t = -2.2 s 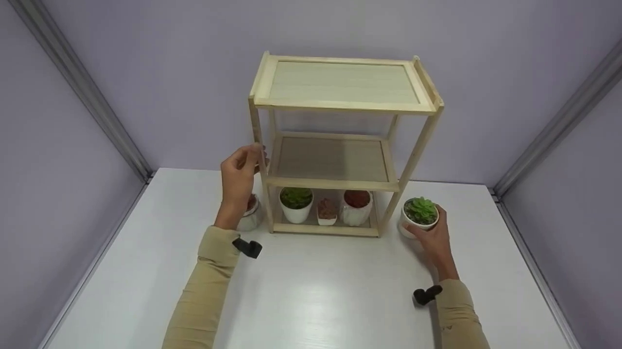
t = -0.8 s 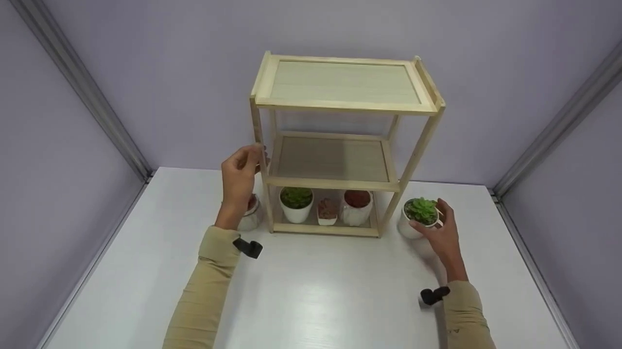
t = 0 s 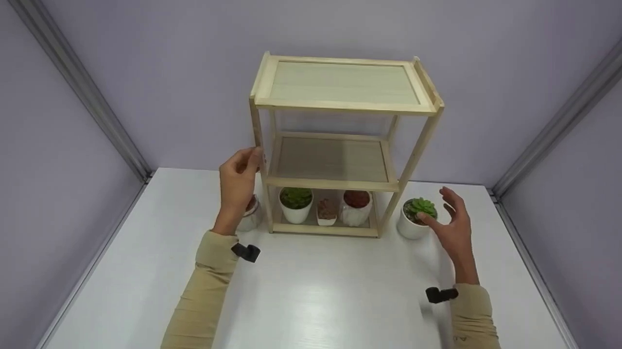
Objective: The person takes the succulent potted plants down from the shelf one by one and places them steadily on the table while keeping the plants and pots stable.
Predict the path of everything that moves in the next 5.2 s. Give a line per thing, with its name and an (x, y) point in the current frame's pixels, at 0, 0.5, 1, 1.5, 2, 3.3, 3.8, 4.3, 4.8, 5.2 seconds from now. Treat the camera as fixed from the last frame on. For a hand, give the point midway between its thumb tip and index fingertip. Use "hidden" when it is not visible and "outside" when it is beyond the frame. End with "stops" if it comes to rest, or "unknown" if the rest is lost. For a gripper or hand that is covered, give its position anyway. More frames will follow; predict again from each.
left hand: (264, 151) (254, 161) (251, 172) (256, 185) (271, 199) (300, 211) (300, 204) (297, 201) (295, 196) (293, 195)
right hand: (430, 199) (422, 197) (413, 196) (406, 195) (398, 195) stops

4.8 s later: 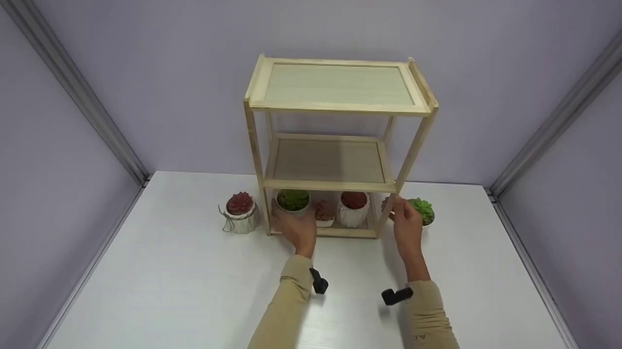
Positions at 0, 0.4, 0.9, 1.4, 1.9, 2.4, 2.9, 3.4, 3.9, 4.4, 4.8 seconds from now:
green succulent in round white pot: (293, 205) (293, 204) (293, 204) (293, 204) (292, 204) (294, 204) (296, 203) (298, 206) (298, 211) (292, 212) (281, 213)

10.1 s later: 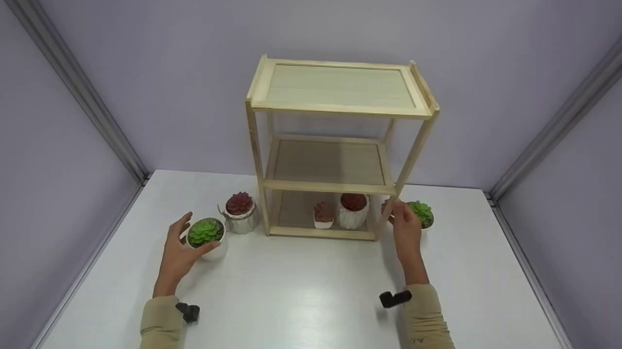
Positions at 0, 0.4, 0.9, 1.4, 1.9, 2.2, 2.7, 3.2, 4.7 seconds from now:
left hand: (207, 224) (207, 220) (223, 221) (246, 221) (276, 224) (297, 230) (308, 222) (313, 219) (326, 211)

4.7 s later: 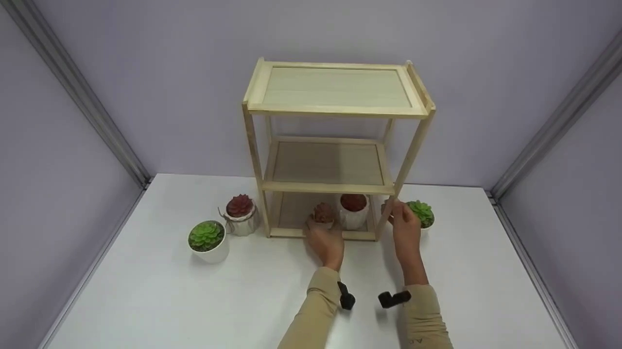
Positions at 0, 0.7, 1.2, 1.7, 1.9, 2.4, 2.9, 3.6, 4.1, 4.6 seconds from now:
pink succulent in small square white pot: (324, 216) (323, 216) (324, 215) (323, 213) (321, 209) (315, 208) (306, 210) (286, 215) (270, 221) (258, 230)
left hand: (326, 212) (327, 213) (327, 212) (327, 208) (324, 206) (320, 204) (309, 207) (290, 215) (276, 220) (264, 228)

